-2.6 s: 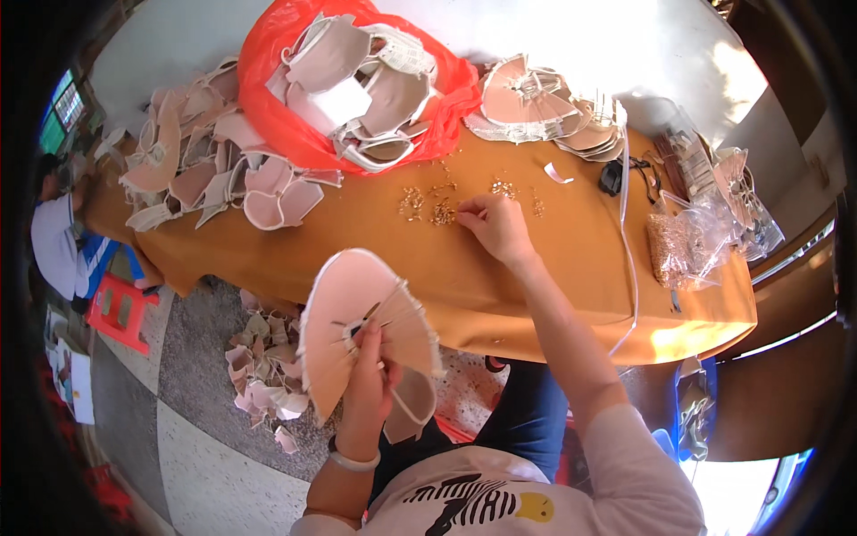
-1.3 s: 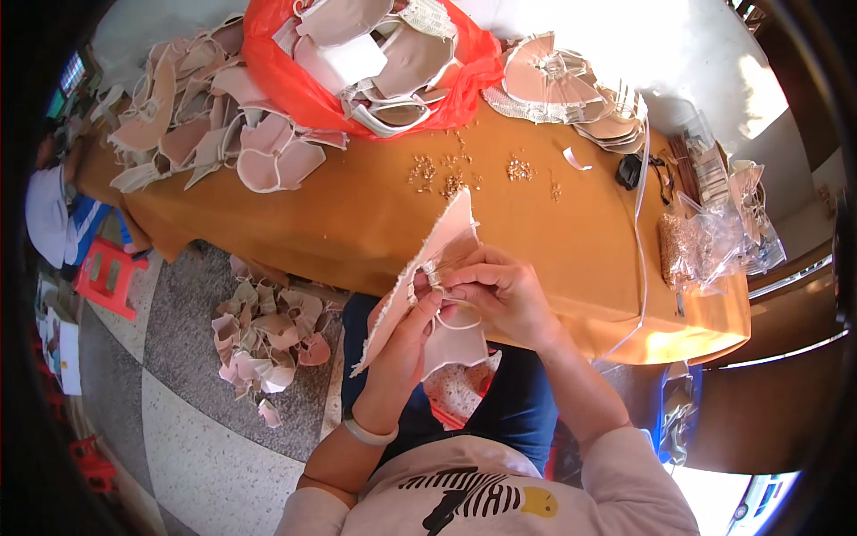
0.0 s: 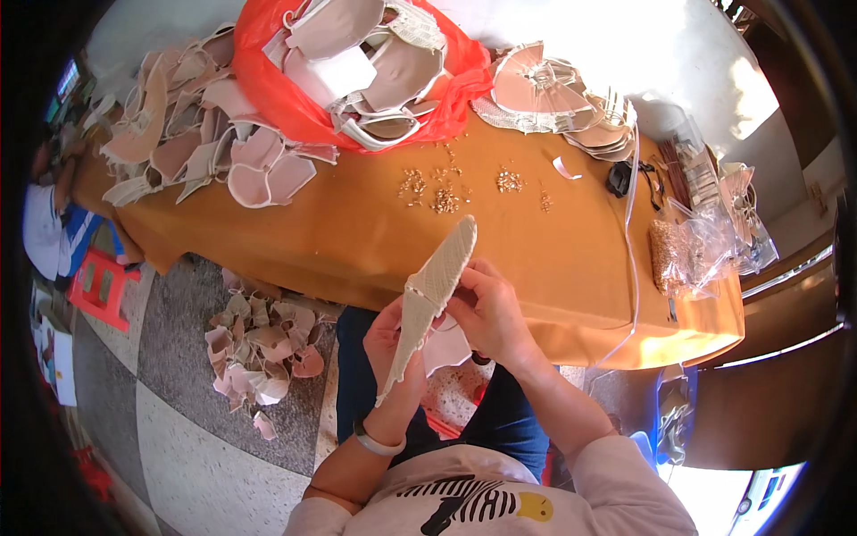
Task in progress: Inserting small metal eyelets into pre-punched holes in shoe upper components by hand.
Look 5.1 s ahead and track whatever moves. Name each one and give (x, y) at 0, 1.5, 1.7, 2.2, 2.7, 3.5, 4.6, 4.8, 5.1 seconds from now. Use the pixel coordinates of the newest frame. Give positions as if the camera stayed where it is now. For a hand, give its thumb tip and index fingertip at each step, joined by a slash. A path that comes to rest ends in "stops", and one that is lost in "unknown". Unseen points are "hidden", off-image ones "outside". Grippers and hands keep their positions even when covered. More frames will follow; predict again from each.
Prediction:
beige woven shoe upper with pink lining: (428, 297) (423, 284) (423, 283) (418, 276) (417, 275) (426, 281) (379, 279) (382, 276) (375, 283)
left hand: (428, 308)/(424, 293) (423, 296)/(417, 277) (423, 295)/(414, 275) (416, 288)/(407, 261) (414, 284)/(416, 275) (423, 288)/(419, 270) (369, 282)/(365, 265) (378, 275)/(374, 259) (372, 289)/(371, 275)
right hand: (441, 301)/(440, 289) (438, 284)/(441, 281) (436, 283)/(440, 280) (477, 191)/(480, 189) (453, 258)/(450, 255) (436, 264)/(442, 257) (493, 199)/(496, 197) (473, 185)/(469, 186) (464, 192)/(463, 188)

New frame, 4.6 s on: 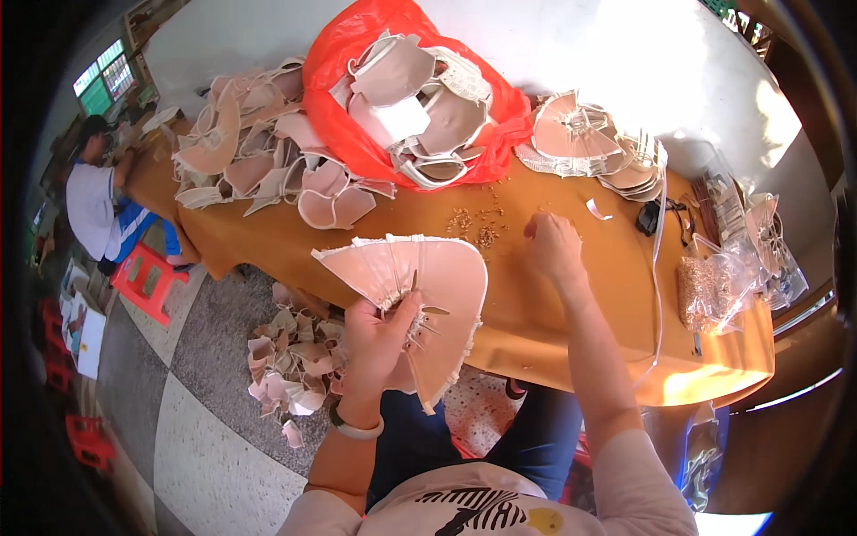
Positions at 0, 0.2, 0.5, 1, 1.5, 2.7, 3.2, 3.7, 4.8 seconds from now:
beige woven shoe upper with pink lining: (426, 297) (429, 296) (422, 302) (439, 298) (458, 305) (447, 311) (477, 309) (486, 306) (484, 309)
left hand: (417, 299)/(415, 285) (425, 294)/(423, 280) (419, 307)/(419, 296) (442, 302)/(440, 297) (457, 316)/(455, 312) (446, 320)/(441, 308) (478, 320)/(477, 310) stops
right hand: (532, 237)/(535, 235) (515, 224)/(512, 224) (506, 230)/(506, 226) (520, 223)/(519, 218) (530, 227)/(531, 224) (522, 230)/(524, 226) (499, 316)/(493, 313) (500, 316)/(499, 308) (503, 238)/(503, 234)

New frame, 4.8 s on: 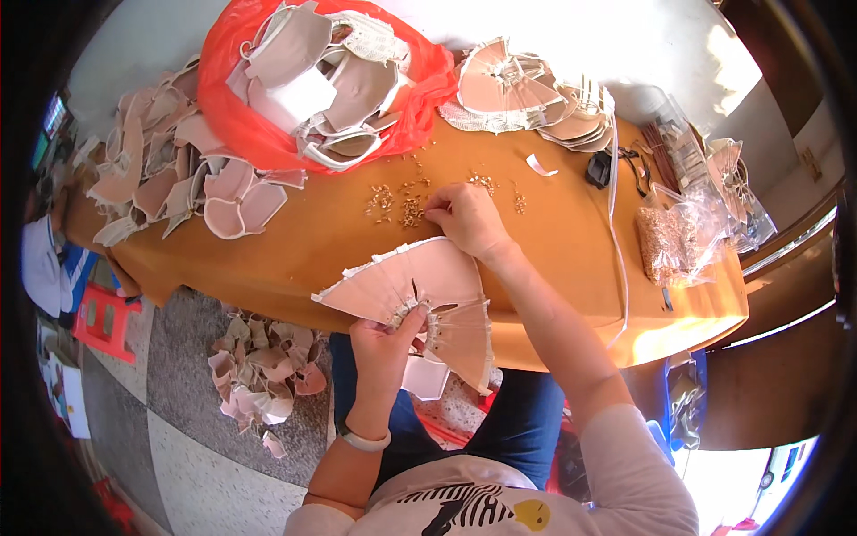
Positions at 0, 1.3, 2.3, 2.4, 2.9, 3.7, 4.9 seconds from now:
beige woven shoe upper with pink lining: (422, 297) (421, 299) (423, 302) (423, 303) (433, 295) (447, 293) (452, 289)
left hand: (420, 309)/(416, 301) (426, 311)/(432, 307) (407, 309)/(413, 310) (406, 309)/(412, 309) (426, 307)/(428, 292) (422, 310)/(427, 294) (420, 284)/(432, 286)
right hand: (432, 212)/(433, 207) (437, 312)/(430, 294) (432, 213)/(431, 208) (436, 211)/(435, 206) (442, 304)/(443, 296) (436, 224)/(438, 221) (439, 287)/(437, 282)

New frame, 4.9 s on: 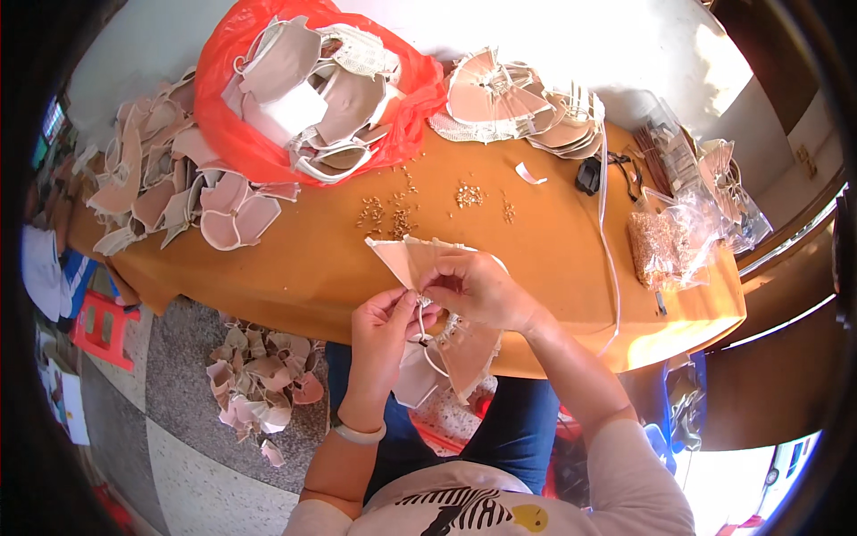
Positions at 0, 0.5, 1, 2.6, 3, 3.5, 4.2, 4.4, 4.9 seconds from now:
beige woven shoe upper with pink lining: (445, 297) (450, 300) (506, 296) (496, 268) stops
left hand: (413, 292)/(425, 294) (419, 297)/(425, 290) (452, 340)/(430, 295) (481, 309)/(509, 291) (483, 309)/(513, 291) (486, 314)/(513, 293) (511, 339)/(517, 295) (507, 344)/(516, 296) (506, 358)/(524, 304)
right hand: (431, 296)/(429, 291) (430, 287)/(440, 280) (508, 327)/(502, 312) (522, 232)/(520, 229) (530, 289)/(527, 286) (518, 291)/(527, 280) (508, 220)/(503, 212) (515, 236)/(511, 231) (522, 287)/(518, 281)

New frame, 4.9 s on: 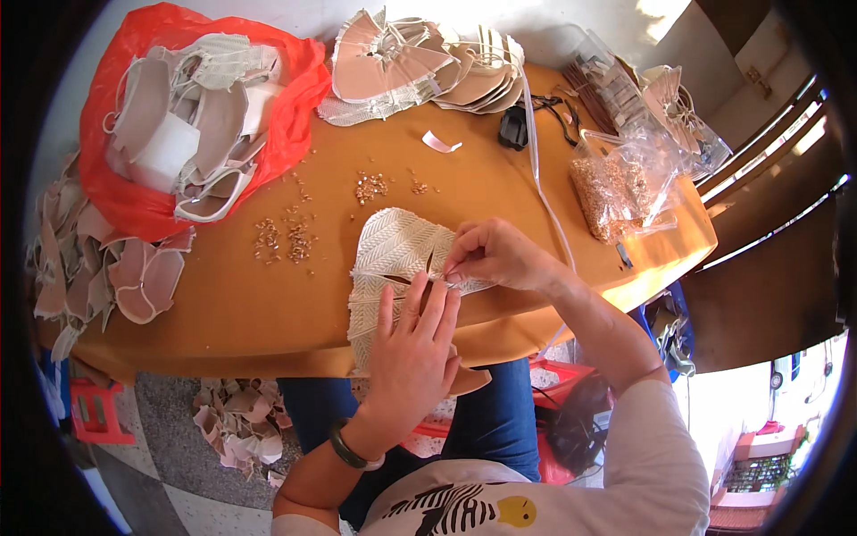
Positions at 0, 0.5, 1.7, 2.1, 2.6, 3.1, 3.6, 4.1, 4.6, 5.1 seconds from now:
right hand: (454, 277)/(449, 271) (457, 277)/(453, 272) (468, 288)/(456, 278) (459, 277)/(456, 270) (460, 282)/(459, 272) (460, 280)/(457, 271) (463, 279)/(459, 273) (456, 271)/(450, 267) (459, 276)/(450, 270) (452, 269)/(457, 252)

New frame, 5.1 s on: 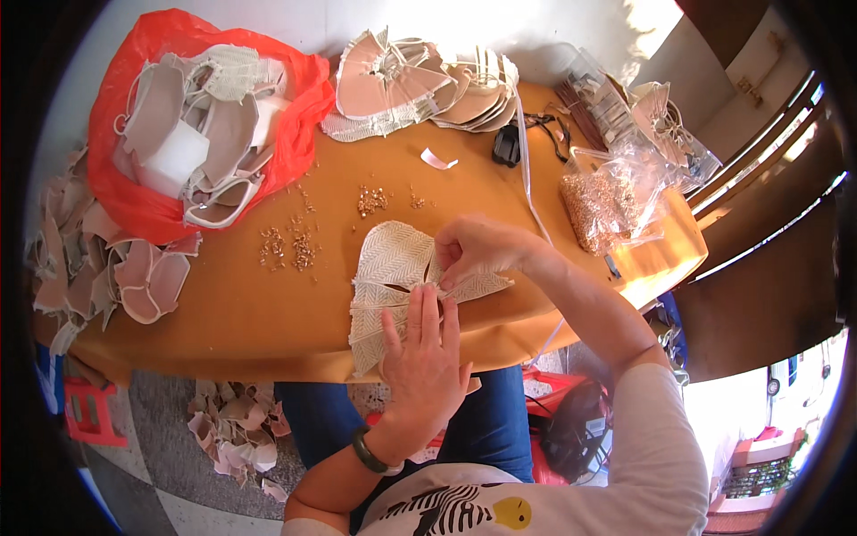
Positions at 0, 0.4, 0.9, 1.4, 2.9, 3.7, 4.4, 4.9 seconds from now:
beige woven shoe upper with pink lining: (412, 275) (432, 269) (432, 268) (431, 268) (430, 271) (435, 269) (438, 264) (438, 272)
left hand: (464, 366)/(451, 304) (460, 362)/(461, 298) (462, 358)/(464, 299) (463, 362)/(464, 300) (472, 365)/(459, 294) (467, 360)/(457, 292) (438, 329)/(415, 282) (430, 332)/(409, 284)
right hand: (448, 279)/(452, 263) (439, 204)/(436, 198) (466, 270)/(461, 266) (457, 267)/(456, 259) (446, 270)/(440, 265) (440, 235)/(437, 228) (435, 230)/(430, 225) (426, 278)/(420, 272)

